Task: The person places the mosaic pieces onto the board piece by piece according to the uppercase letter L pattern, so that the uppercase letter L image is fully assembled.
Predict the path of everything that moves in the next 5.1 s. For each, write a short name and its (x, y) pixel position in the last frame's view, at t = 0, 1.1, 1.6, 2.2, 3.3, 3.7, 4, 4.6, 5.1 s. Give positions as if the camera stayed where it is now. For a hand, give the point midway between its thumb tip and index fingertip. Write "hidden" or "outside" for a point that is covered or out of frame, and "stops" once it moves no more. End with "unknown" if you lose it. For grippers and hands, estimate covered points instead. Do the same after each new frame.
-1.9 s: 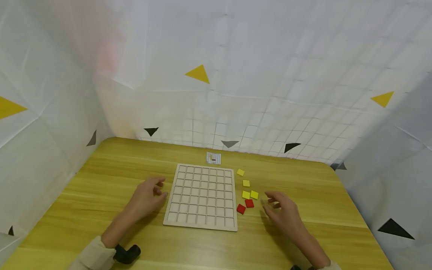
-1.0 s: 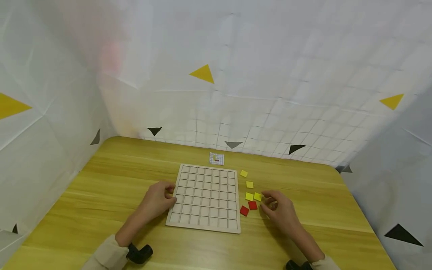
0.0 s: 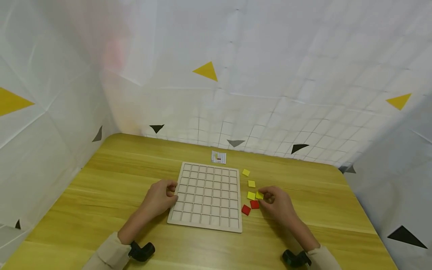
yellow square mosaic tile: (260, 196) (262, 194) (260, 191) (254, 190) (240, 183) (233, 181) (229, 181) (219, 179) (210, 178)
right hand: (263, 197) (264, 195) (262, 193) (258, 190) (241, 184) (235, 183) (232, 183) (221, 180) (213, 178)

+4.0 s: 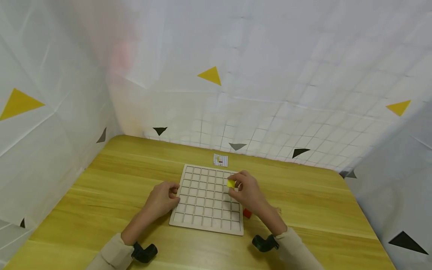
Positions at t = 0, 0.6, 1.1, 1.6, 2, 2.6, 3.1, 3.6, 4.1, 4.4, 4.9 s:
yellow square mosaic tile: (231, 183) (221, 181) (212, 180) (205, 178) stops
right hand: (233, 185) (223, 182) (215, 181) (208, 178) (206, 178) (206, 178) (206, 178) (206, 178) (207, 178) (208, 177) (221, 177)

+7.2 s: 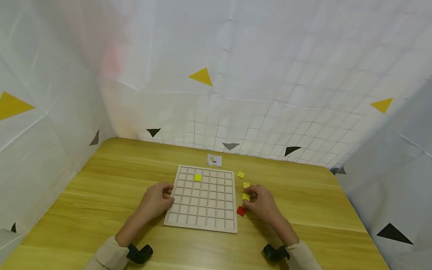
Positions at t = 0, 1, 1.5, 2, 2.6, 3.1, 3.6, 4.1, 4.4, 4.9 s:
yellow square mosaic tile: (246, 197) (246, 194) (248, 193) (249, 193) (248, 192) (245, 190) (238, 190) (229, 189) (223, 188) (215, 187)
right hand: (248, 198) (249, 196) (250, 195) (251, 194) (251, 193) (247, 192) (240, 191) (231, 190) (225, 189) (217, 189)

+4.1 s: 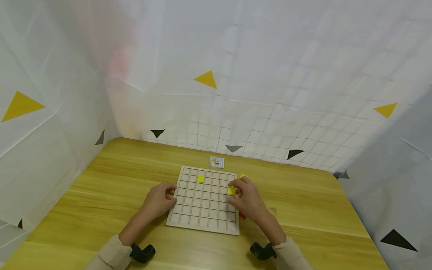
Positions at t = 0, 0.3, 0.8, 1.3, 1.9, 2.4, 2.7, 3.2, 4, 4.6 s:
yellow square mosaic tile: (232, 191) (225, 189) (218, 188) (210, 188) (202, 187) stops
right hand: (234, 192) (228, 191) (220, 190) (213, 189) (204, 187) stops

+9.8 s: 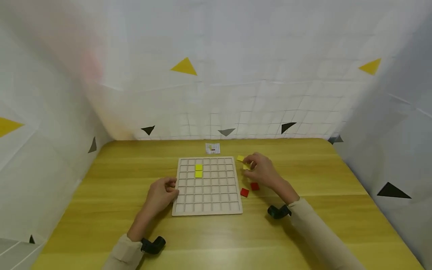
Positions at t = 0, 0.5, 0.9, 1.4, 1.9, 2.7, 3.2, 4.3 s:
yellow square mosaic tile: (246, 167) (242, 169) (237, 171) (230, 174) (222, 176) (211, 181) (206, 182) (200, 183)
right hand: (248, 168) (244, 171) (239, 173) (232, 175) (225, 178) (213, 182) (209, 183) (202, 184)

